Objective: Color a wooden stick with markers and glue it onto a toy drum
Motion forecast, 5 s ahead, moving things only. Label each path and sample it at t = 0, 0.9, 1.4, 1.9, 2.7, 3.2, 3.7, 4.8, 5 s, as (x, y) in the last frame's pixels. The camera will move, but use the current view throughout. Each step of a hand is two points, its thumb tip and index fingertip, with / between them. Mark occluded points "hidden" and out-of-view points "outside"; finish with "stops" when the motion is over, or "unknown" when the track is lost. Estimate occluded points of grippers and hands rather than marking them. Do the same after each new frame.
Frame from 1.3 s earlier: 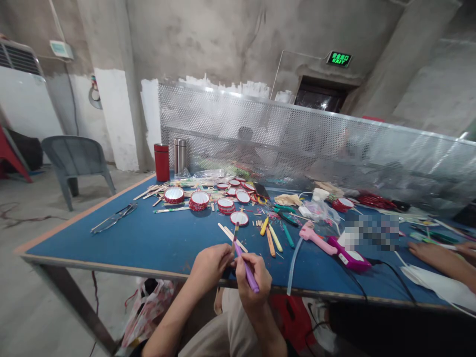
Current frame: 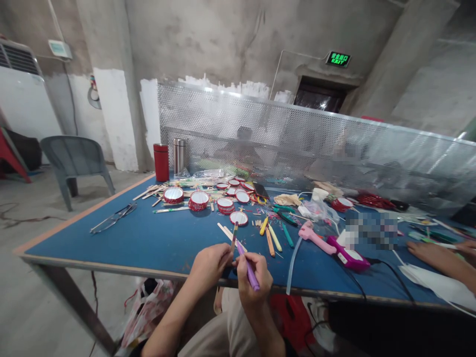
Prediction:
right hand: (243, 260)/(242, 258) (242, 259)/(241, 257) (242, 258)/(240, 255) (243, 257)/(242, 255) (242, 258)/(241, 256) (245, 260)/(244, 257) (248, 257)/(248, 249) (249, 259)/(248, 258) (242, 264)/(239, 263)

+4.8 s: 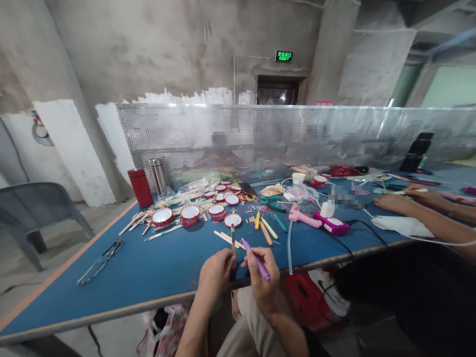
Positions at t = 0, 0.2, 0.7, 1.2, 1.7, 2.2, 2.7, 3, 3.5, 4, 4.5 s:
purple marker: (256, 260) (248, 267) (247, 266) (245, 266) (249, 263) (249, 261) (247, 262) stops
right hand: (250, 255)/(248, 255) (244, 261)/(242, 261) (243, 263)/(240, 261) (241, 264)/(239, 261) (244, 258)/(243, 256) (244, 257)/(243, 255) (242, 258)/(241, 254) stops

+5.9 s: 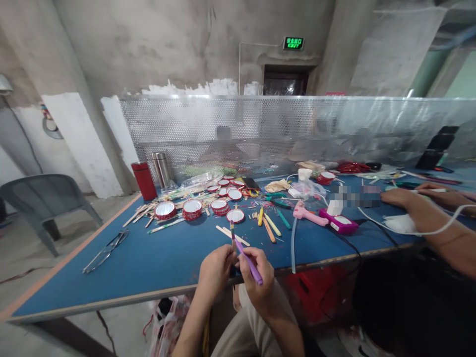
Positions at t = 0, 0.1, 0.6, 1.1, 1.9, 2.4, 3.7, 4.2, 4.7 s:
purple marker: (249, 263) (248, 261) (248, 261) (248, 262) (249, 263) (249, 263) (251, 253) (249, 260) (247, 259)

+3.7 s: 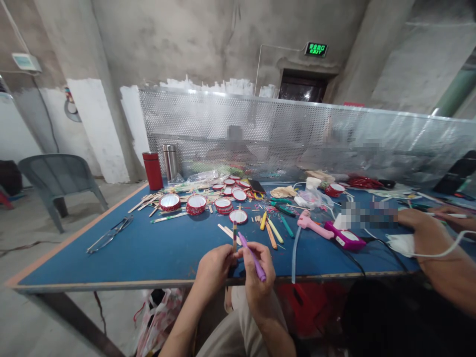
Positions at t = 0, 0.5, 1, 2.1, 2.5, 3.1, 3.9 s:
purple marker: (252, 257) (249, 263) (247, 262) (247, 265) (248, 264) (248, 262) (250, 247)
right hand: (248, 253)/(246, 247) (244, 259)/(243, 254) (242, 258)/(241, 253) (243, 259)/(241, 256) (244, 260)/(242, 256) (244, 259)/(242, 255) (243, 245)/(244, 237)

